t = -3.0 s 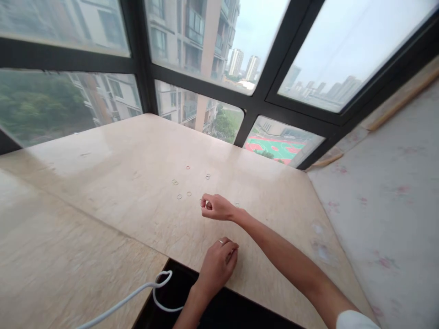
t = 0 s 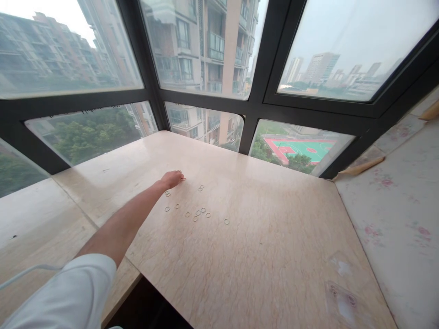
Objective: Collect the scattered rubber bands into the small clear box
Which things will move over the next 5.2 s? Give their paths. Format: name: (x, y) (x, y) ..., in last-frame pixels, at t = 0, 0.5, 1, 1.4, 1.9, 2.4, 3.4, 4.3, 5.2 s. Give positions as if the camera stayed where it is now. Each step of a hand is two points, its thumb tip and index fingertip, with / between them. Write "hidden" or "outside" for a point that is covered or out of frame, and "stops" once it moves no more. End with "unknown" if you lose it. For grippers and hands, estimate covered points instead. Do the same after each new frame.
red rubber band: (184, 179) (186, 182) (223, 185) (297, 217) (367, 288) hidden hidden hidden hidden
left hand: (184, 179)/(181, 183) (185, 182)/(184, 183) (224, 185)/(221, 186) (300, 218)/(294, 219) (363, 285)/(364, 291) (364, 296)/(353, 301) (249, 270)/(257, 268) (245, 273)/(254, 270) (248, 275)/(252, 276)

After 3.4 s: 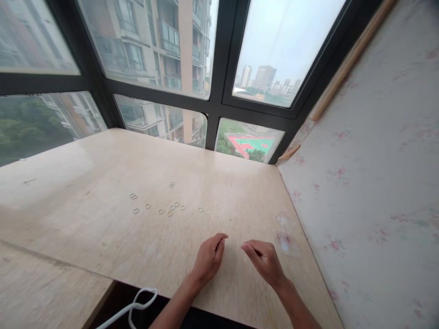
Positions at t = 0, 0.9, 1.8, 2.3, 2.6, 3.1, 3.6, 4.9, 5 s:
pale green rubber band: (201, 209) (201, 209) (202, 207) (245, 214) (281, 236) (283, 240) hidden hidden hidden
left hand: (223, 240)/(229, 238) (220, 245)/(227, 240) (222, 245)/(226, 245) (224, 242)/(225, 243) (226, 243)/(226, 243) (226, 243)/(226, 242) (221, 238)/(222, 238) (173, 210)/(173, 206) (173, 208)/(174, 203)
right hand: (244, 245)/(244, 255) (202, 208)/(202, 208) (205, 211)/(205, 211) (245, 218)/(248, 219) (283, 236)/(288, 244) (287, 242)/(283, 242) (276, 262)/(272, 264) stops

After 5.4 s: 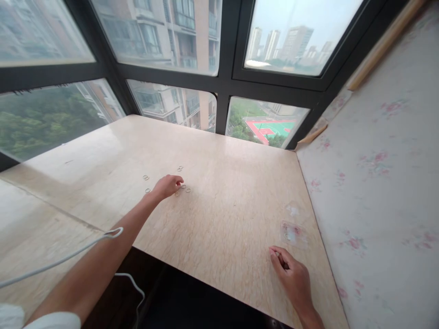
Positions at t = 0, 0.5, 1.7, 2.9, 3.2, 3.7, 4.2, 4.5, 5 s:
blue-green rubber band: (178, 189) (178, 188) (289, 222) hidden hidden hidden hidden hidden hidden
olive rubber band: (184, 186) (184, 186) (184, 186) (184, 186) (183, 187) (200, 186) (276, 216) (293, 229) hidden
left hand: (178, 186)/(183, 185) (174, 189)/(177, 188) (288, 225)/(291, 223) (225, 220)/(224, 225) (226, 219)/(226, 224) (226, 215)/(231, 215) (229, 215)/(233, 215) stops
right hand: (272, 252)/(270, 252) (270, 254)/(270, 252) (274, 255)/(268, 251) (183, 186)/(184, 187) (185, 188)/(186, 188) (200, 190)/(201, 189) (275, 215)/(277, 223) (295, 230)/(296, 236) (296, 242)/(292, 240)

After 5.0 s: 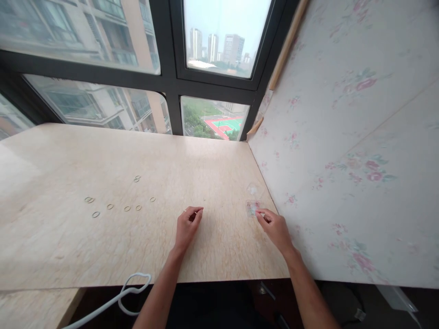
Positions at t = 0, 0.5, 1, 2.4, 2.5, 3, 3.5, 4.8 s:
green rubber band: (96, 215) (96, 215) (96, 215) (237, 199) (247, 202) hidden hidden hidden
left hand: (201, 211)/(204, 211) (148, 203)/(151, 201) (89, 217)/(94, 218) (235, 198)/(235, 199) (244, 201)/(246, 202) (244, 202)/(247, 203) (204, 205)/(206, 205) (183, 205)/(188, 208)
right hand: (257, 214)/(255, 214) (253, 232)/(251, 228) (251, 236)/(249, 231) (252, 232)/(246, 231) (252, 232)/(246, 231) (252, 235)/(245, 235) (226, 221)/(219, 222) (141, 179)/(143, 180)

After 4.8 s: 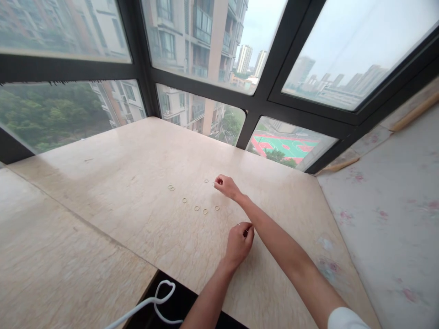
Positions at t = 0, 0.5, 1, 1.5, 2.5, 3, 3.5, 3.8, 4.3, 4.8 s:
grey-green rubber band: (215, 185) (285, 238) (338, 271) hidden hidden hidden hidden hidden hidden hidden
grey-green rubber band: (206, 180) (206, 180) (206, 180) (206, 180) (206, 180) (206, 180) (205, 181) (205, 181) (216, 179) (266, 197)
left hand: (252, 227)/(255, 232) (254, 226)/(256, 226) (256, 226)/(254, 224) (255, 228)/(254, 226) (204, 180)/(206, 177) (206, 180)/(207, 182) (204, 182)/(203, 183) (205, 182)/(204, 183) (216, 185)/(215, 186) (271, 204)/(270, 203)
right hand: (216, 184)/(217, 185) (290, 238)/(288, 236) (345, 276)/(337, 270) (332, 301)/(319, 286) unknown

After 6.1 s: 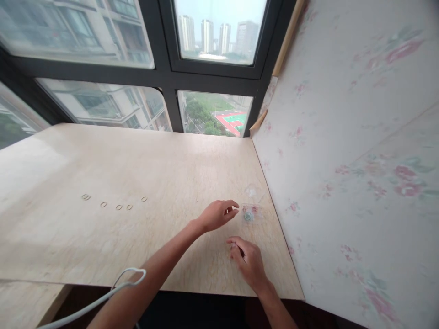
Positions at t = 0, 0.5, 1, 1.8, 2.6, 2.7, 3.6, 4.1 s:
olive rubber band: (84, 196) (84, 196) (84, 196) (82, 197) (89, 187) (94, 184) (197, 206) (248, 216)
yellow-green rubber band: (88, 197) (88, 197) (88, 197) (88, 199) (106, 197) stops
left hand: (238, 212)/(240, 210) (230, 300)/(230, 269) (122, 268)/(143, 255) (126, 267)/(124, 267) (124, 263)/(127, 261) (124, 262)/(129, 260) (131, 248)/(138, 243) (166, 241)/(172, 236)

